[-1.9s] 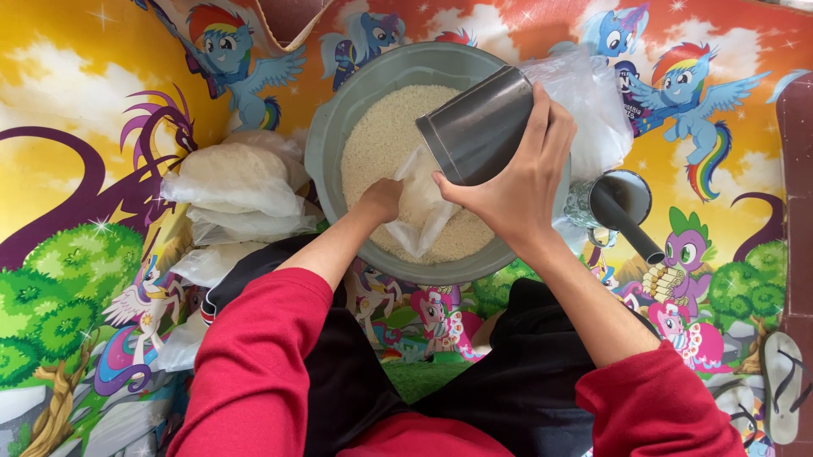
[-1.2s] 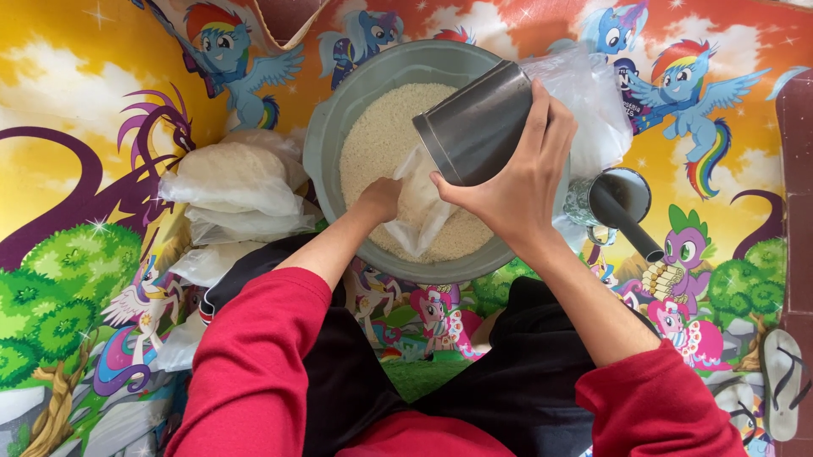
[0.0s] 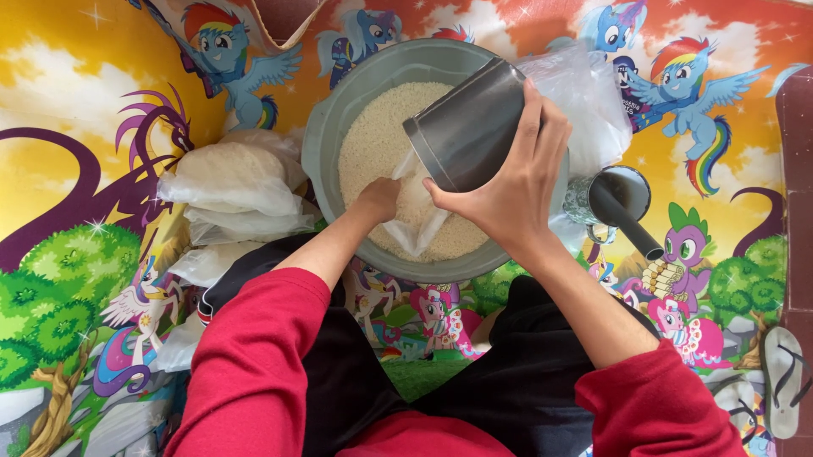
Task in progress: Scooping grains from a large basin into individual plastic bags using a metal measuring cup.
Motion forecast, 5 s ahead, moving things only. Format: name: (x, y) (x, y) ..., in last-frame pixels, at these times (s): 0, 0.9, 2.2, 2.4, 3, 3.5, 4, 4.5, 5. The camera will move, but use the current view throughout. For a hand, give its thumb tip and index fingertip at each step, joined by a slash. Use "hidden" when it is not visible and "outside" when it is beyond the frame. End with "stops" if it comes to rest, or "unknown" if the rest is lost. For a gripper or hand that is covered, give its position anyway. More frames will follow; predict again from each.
metal measuring cup: (467, 126) (457, 130) (445, 134) (445, 137) (458, 131) (492, 138) (508, 138) stops
clear plastic bag of rice: (415, 208) (412, 214) (409, 224) (409, 224) (413, 205) (414, 193) (407, 184) (401, 176) (415, 179)
left hand: (384, 204)/(394, 194) (384, 206)/(392, 197) (382, 205)/(393, 194) (381, 203)/(393, 194) (382, 205)/(390, 193) (388, 187)/(399, 175) (362, 189)/(379, 162) (432, 210)/(421, 193) (445, 214)/(444, 226)
right hand: (430, 172)/(525, 85) (420, 174)/(511, 90) (408, 180)/(485, 101) (407, 183)/(485, 100) (427, 173)/(510, 87) (486, 137)/(547, 101) (496, 134)/(572, 103) (500, 131)/(570, 98) (504, 132)/(575, 97)

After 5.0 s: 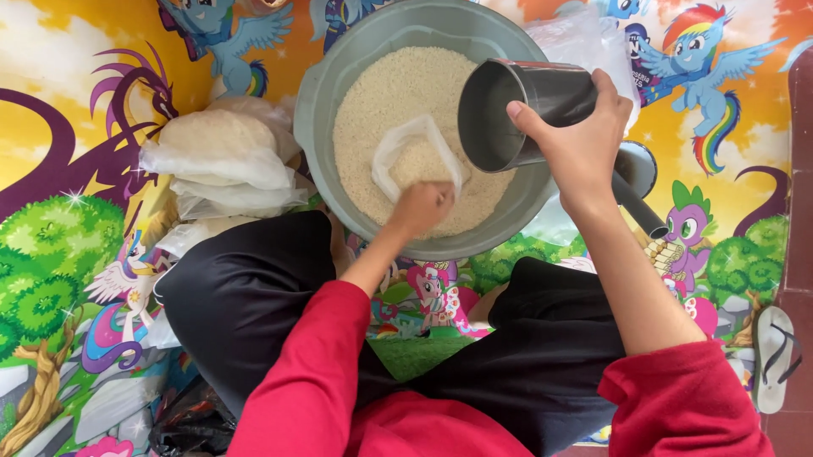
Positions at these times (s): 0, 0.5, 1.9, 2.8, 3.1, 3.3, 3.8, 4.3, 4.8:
metal measuring cup: (522, 113) (526, 115) (530, 114) (502, 101) (449, 103) (458, 104) (497, 114) (486, 122) (480, 135)
clear plastic bag of rice: (417, 159) (417, 163) (414, 159) (409, 160) (403, 169) (405, 165) stops
left hand: (448, 197)/(446, 209) (371, 159)/(377, 155) (367, 158)/(354, 127) (456, 196)/(461, 172) (450, 216)/(459, 200) (424, 212)/(430, 200) (413, 204)/(410, 187) (415, 206)/(415, 202) (414, 209)/(415, 206)
right hand: (516, 110)/(595, 73) (518, 111)/(597, 77) (518, 109)/(603, 63) (476, 120)/(573, 39) (434, 155)/(466, 77) (439, 153)/(460, 86) (489, 122)/(563, 68) (505, 108)/(522, 134) (488, 153)/(503, 160)

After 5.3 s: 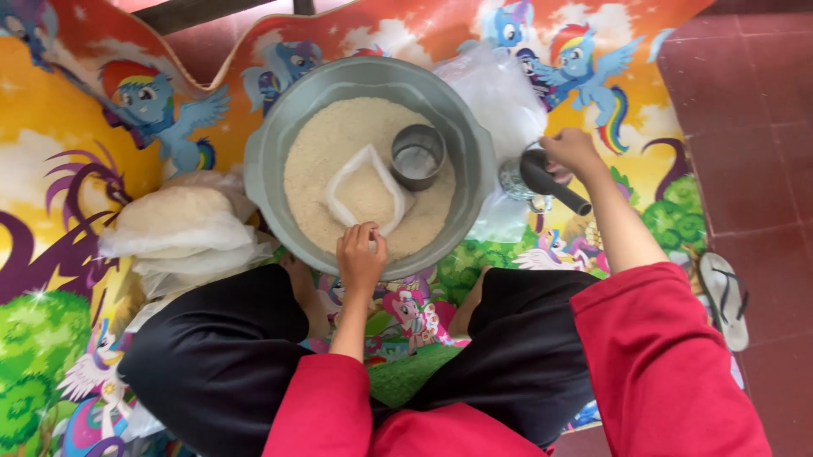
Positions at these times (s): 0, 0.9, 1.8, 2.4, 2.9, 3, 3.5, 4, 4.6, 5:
green and white enamel mug: (535, 171) (535, 171) (535, 171) (532, 168) (540, 150) (549, 142) (546, 118) (429, 132) (522, 105) (558, 103)
dark gray pipe: (558, 189) (565, 182) (514, 158) (502, 198) stops
left hand: (374, 233)/(377, 230) (367, 235)/(371, 232) (360, 236)/(365, 231) (370, 239)/(375, 235) (375, 240)/(378, 235) (377, 240)/(380, 234) (376, 241)/(379, 234) (344, 230)/(323, 215) (425, 204)/(417, 185) (413, 186)/(417, 178)
right hand: (542, 144)/(550, 154) (560, 195)/(573, 212) (496, 195)/(492, 206) (513, 199)/(521, 201) (535, 169)/(533, 171) (548, 161)/(546, 162) (561, 134)/(562, 151) (467, 126)/(480, 135) (538, 123)/(548, 140) (557, 132)/(562, 148)

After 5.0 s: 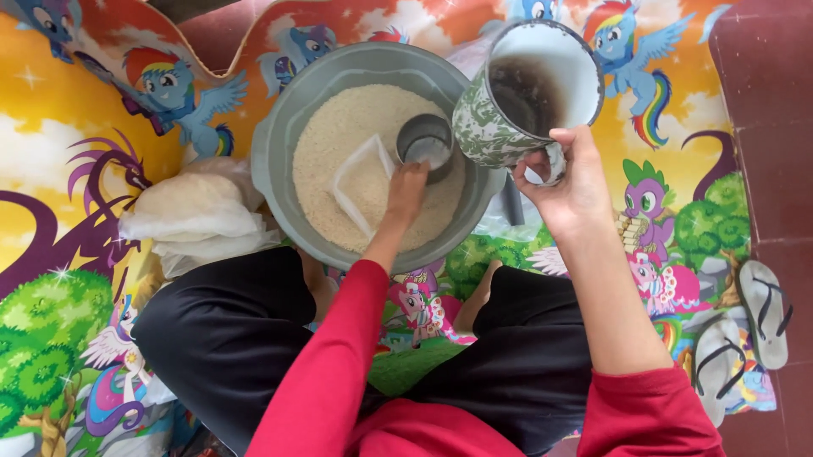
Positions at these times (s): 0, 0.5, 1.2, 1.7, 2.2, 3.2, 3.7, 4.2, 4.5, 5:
metal measuring cup: (426, 146) (429, 145) (441, 163) (448, 163) (448, 163) (433, 165) (426, 176) stops
clear plastic bag of rice: (365, 185) (365, 185) (365, 185) (365, 185) (365, 185) (365, 185) (372, 184) (370, 188) (370, 191) (330, 169)
green and white enamel mug: (528, 95) (530, 90) (525, 98) (515, 99) (512, 102) (468, 133) (459, 142) (428, 150) stops
left hand: (420, 176)/(426, 167) (415, 167)/(417, 160) (433, 191)/(439, 186) (434, 191)/(444, 186) (436, 193)/(446, 186) (419, 196)/(427, 191) (345, 179)/(333, 154) (342, 189)/(338, 179) (330, 191)/(332, 189) (285, 166)/(290, 167)
right hand: (556, 126)/(563, 143) (557, 115)/(563, 132) (549, 120)/(558, 137) (541, 120)/(551, 136) (537, 123)/(549, 140) (488, 150)/(496, 155) (488, 152)/(507, 156) (415, 221)/(388, 205) (423, 212)/(410, 208) (395, 165)/(394, 171)

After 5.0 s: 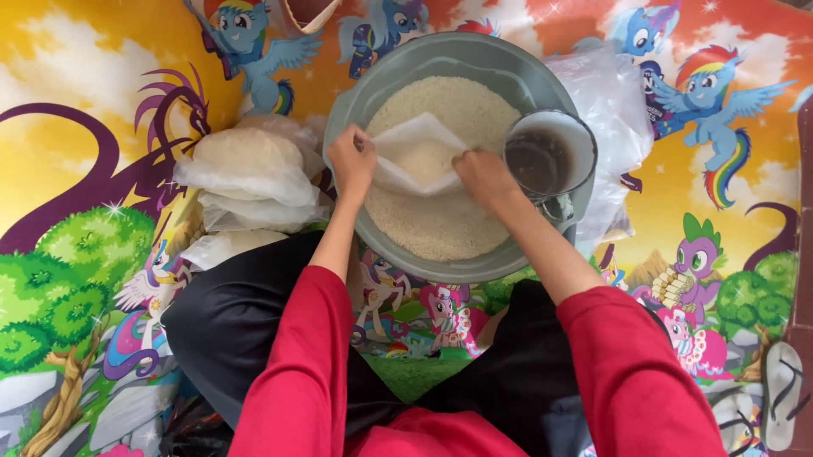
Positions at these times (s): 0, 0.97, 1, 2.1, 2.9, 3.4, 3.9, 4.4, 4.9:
metal measuring cup: (486, 180) (486, 180) (486, 180) (491, 162) (497, 158) (497, 161) (405, 110) (340, 27) (345, 29)
clear plastic bag of rice: (418, 159) (450, 109) (451, 109) (467, 107) stops
green and white enamel mug: (549, 156) (549, 156) (549, 156) (528, 189) (527, 217) (582, 198) (510, 190) (421, 165) (391, 132)
left hand: (364, 143)/(368, 144) (400, 88)/(410, 92) (400, 88)/(410, 92) (481, 183)/(470, 181) (473, 180)/(467, 178) (485, 183)/(474, 184) (356, 117)/(359, 80) (290, 87)/(272, 3) (292, 86)/outside
right hand: (472, 166)/(468, 172) (520, 121)/(519, 120) (519, 122)/(519, 121) (518, 196)/(552, 221) (499, 247)/(503, 264) (609, 219)/(606, 225) (520, 205)/(558, 179) (449, 203)/(414, 180) (403, 170)/(376, 159)

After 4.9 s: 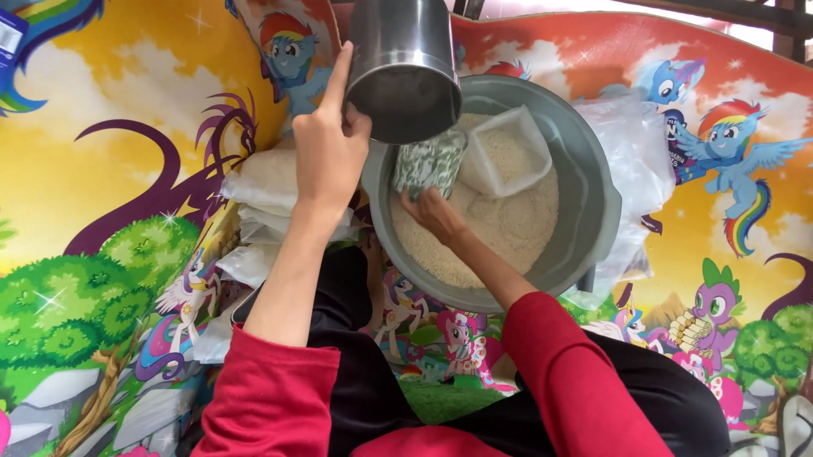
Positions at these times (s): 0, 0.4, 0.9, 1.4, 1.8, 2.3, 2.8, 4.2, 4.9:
metal measuring cup: (403, 71) (404, 80) (421, 86) (420, 100) (442, 176) (441, 208) (443, 205) (447, 199) (455, 203)
green and white enamel mug: (428, 164) (439, 213) (485, 186) (459, 227) (538, 202) (543, 201) (518, 215) (575, 192) (543, 181)
left hand: (352, 119)/(345, 45) (355, 107)/(349, 39) (365, 103)/(363, 40) (371, 121)/(379, 77) (418, 176)/(415, 184) (416, 209)/(409, 199) (425, 214)/(416, 205) (428, 208)/(425, 214) (434, 199)/(424, 211)
right hand: (431, 198)/(406, 186) (470, 248)/(442, 249) (517, 219)/(480, 223) (495, 252)/(454, 258) (560, 252)/(515, 231) (542, 235)/(518, 210) (518, 250)/(500, 218) (610, 205)/(627, 171) (580, 188)/(594, 147)

